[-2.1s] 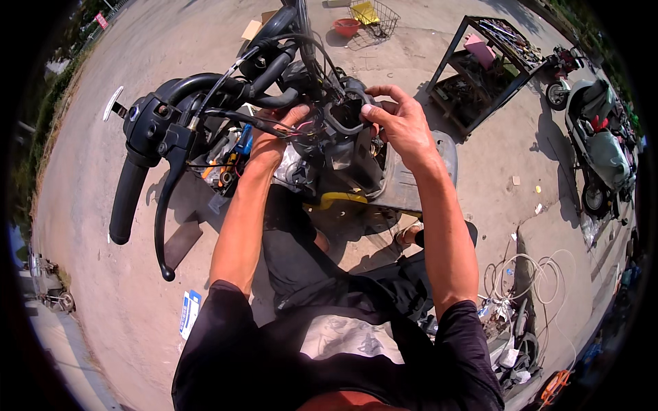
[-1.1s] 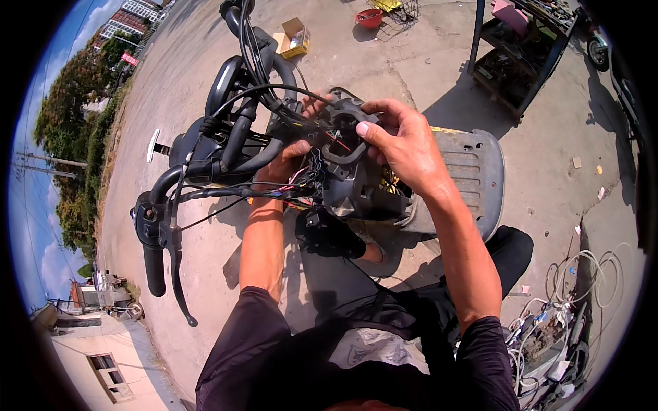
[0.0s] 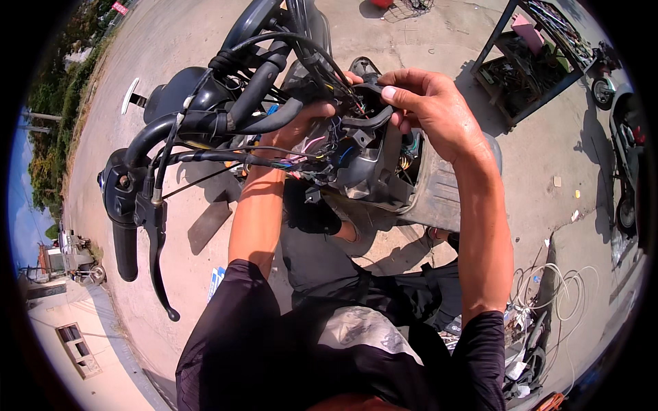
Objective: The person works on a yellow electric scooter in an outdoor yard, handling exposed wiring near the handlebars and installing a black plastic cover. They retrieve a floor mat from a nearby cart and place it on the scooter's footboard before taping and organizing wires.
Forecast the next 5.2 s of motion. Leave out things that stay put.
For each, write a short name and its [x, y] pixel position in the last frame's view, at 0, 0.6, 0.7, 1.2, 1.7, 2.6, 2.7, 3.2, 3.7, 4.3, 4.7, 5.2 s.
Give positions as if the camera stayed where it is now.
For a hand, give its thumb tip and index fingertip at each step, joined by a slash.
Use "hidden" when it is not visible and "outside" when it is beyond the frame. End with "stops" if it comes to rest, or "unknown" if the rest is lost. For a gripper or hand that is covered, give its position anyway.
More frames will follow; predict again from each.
black plastic ring collar: [367, 106] [386, 98] [390, 98] [390, 103] [390, 104] [394, 103] [398, 107] [384, 129] [362, 119] [373, 110] [362, 94] [363, 91]
left hand: [335, 109]/[351, 78] [354, 98]/[360, 67] [354, 97]/[358, 63] [365, 110]/[360, 65] [359, 112]/[335, 63] [358, 110]/[346, 80] [358, 106]/[342, 82] [324, 115]/[326, 101] [329, 112]/[326, 93] [327, 117]/[326, 90] [334, 103]/[331, 87] [330, 99]/[332, 89]
right hand: [386, 92]/[381, 87] [402, 87]/[394, 82] [404, 86]/[395, 82] [400, 97]/[392, 85] [400, 99]/[392, 76] [403, 96]/[391, 73] [405, 99]/[395, 79] [397, 129]/[399, 101] [369, 124]/[380, 98] [396, 109]/[410, 92] [380, 76]/[385, 64] [386, 82]/[378, 68]

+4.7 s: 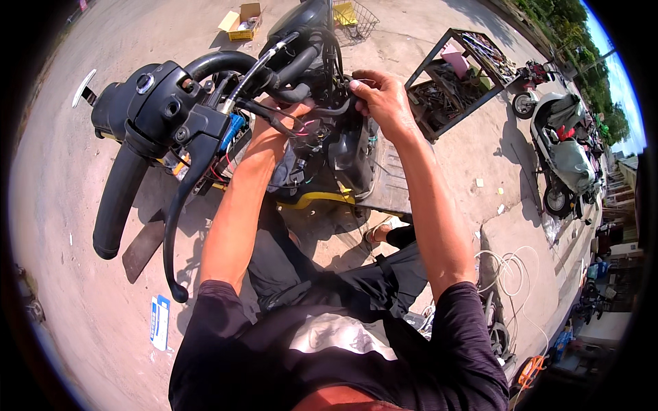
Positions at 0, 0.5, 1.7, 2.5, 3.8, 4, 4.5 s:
black plastic scooter cover: [351, 150] [351, 150] [350, 135] [353, 133] [345, 137] [345, 139] [344, 145]
right hand: [352, 83]/[353, 76] [355, 89]/[346, 78] [356, 120]/[363, 102] [353, 112]/[363, 95] [330, 110]/[346, 78] [325, 113]/[345, 79] [325, 110]/[341, 80]

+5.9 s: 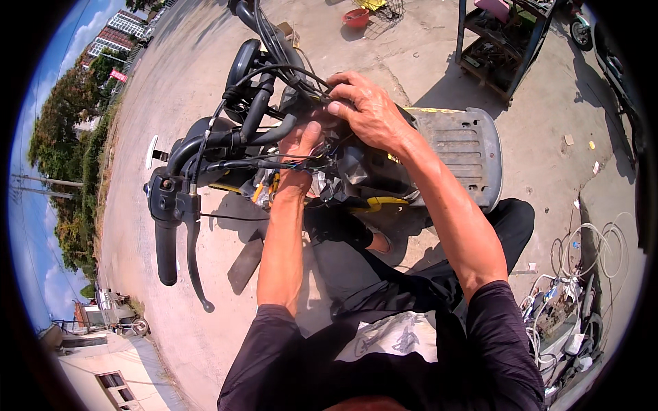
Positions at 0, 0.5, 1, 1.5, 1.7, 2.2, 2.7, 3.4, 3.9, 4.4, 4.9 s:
black plastic ring collar: [327, 111] [329, 111] [331, 110] [340, 113] [349, 114] [353, 110] [348, 100] [351, 114] [361, 112] [368, 106] [355, 113]
black-sleeved wire bundle: [259, 164] [259, 164] [259, 164] [259, 164] [259, 164] [263, 152] [264, 149] [268, 153] [268, 145] [271, 151] [272, 140]
left hand: [318, 123]/[323, 111] [318, 116]/[326, 107] [310, 121]/[310, 109] [294, 147]/[289, 132] [301, 173]/[294, 151] [320, 141]/[314, 131] [314, 135]/[313, 129] [319, 142]/[316, 136] [315, 122]/[307, 120] [334, 133]/[321, 123] [332, 125]/[321, 112]
right hand: [332, 108]/[332, 101] [335, 99]/[330, 95] [340, 117]/[347, 92] [353, 99]/[352, 92] [360, 96]/[364, 84] [357, 95]/[373, 73] [366, 85]/[358, 59] [361, 113]/[344, 89] [364, 97]/[361, 75] [365, 108]/[363, 95] [361, 108]/[348, 93]

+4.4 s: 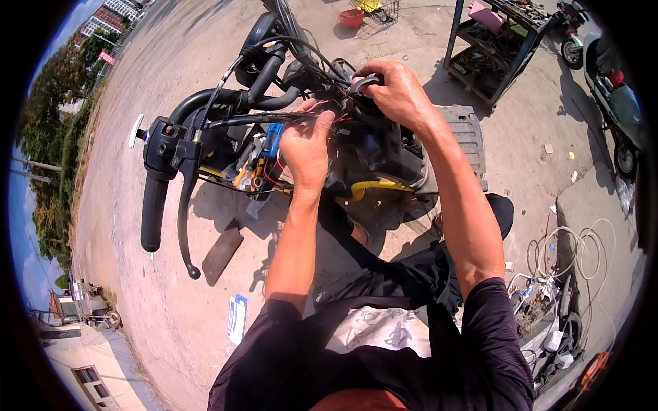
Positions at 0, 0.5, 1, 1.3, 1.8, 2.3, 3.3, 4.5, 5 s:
black plastic ring collar: [365, 90] [352, 96] [342, 97] [342, 99] [347, 96] [342, 100] [366, 86] [449, 174] [449, 155]
left hand: [331, 111]/[318, 102] [329, 105]/[318, 93] [329, 106]/[324, 96] [336, 109]/[327, 93] [321, 116]/[311, 110] [313, 94]/[306, 97] [320, 103]/[318, 91] [317, 177]/[297, 160] [337, 223]/[343, 217]
right hand: [362, 91]/[361, 80] [359, 91]/[348, 76] [339, 91]/[337, 80] [326, 93]/[329, 84] [326, 83]/[329, 85] [333, 102]/[327, 87] [356, 79]/[357, 60] [450, 177]/[453, 173] [483, 152]/[485, 148]

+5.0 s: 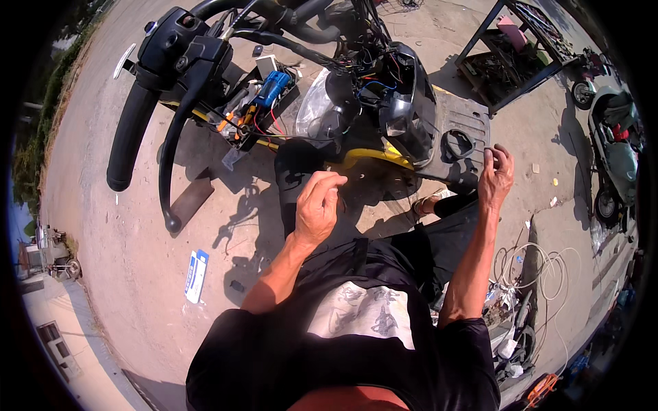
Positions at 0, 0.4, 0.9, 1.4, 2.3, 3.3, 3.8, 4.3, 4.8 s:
black-sleeved wire bundle: [293, 46] [293, 46] [293, 46] [293, 46] [293, 46] [284, 36] [266, 37] [273, 34] [275, 41]
left hand: [334, 187]/[341, 181] [290, 174]/[288, 171] [247, 139]/[244, 130] [235, 142]/[231, 133] [294, 202]/[266, 177] [223, 37]/[232, 34] [235, 38]/[242, 32] [246, 35]/[251, 25] [265, 30]/[270, 24]
right hand: [487, 151]/[489, 148] [474, 220]/[483, 212] [482, 225]/[498, 221] [473, 227]/[490, 220] [378, 226]/[370, 217] [297, 73]/[302, 40] [288, 46]/[294, 35] [296, 49]/[304, 38] [297, 51]/[299, 41]

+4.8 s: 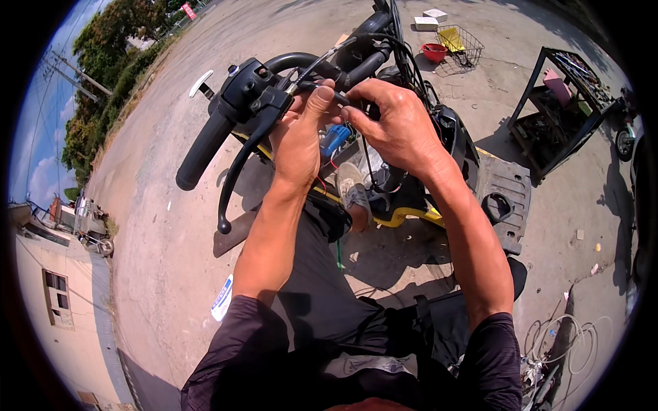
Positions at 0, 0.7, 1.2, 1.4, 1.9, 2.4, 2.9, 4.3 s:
roll of black electrical tape: hidden [406, 168] [406, 192] [392, 189] [403, 185] stops
black-sleeved wire bundle: [335, 97] [346, 109] stops
left hand: [326, 87]/[331, 81] [325, 115]/[327, 133] [400, 212]/[409, 167] [393, 197]/[394, 173] [395, 194]/[394, 159] [400, 196]/[393, 178] [385, 192]/[388, 179] [384, 194]/[389, 184]
right hand: [352, 108]/[355, 99] [429, 147]/[404, 141] [428, 171]/[407, 160] [424, 192]/[417, 165] [405, 206]/[413, 181] [396, 209]/[407, 187] stops

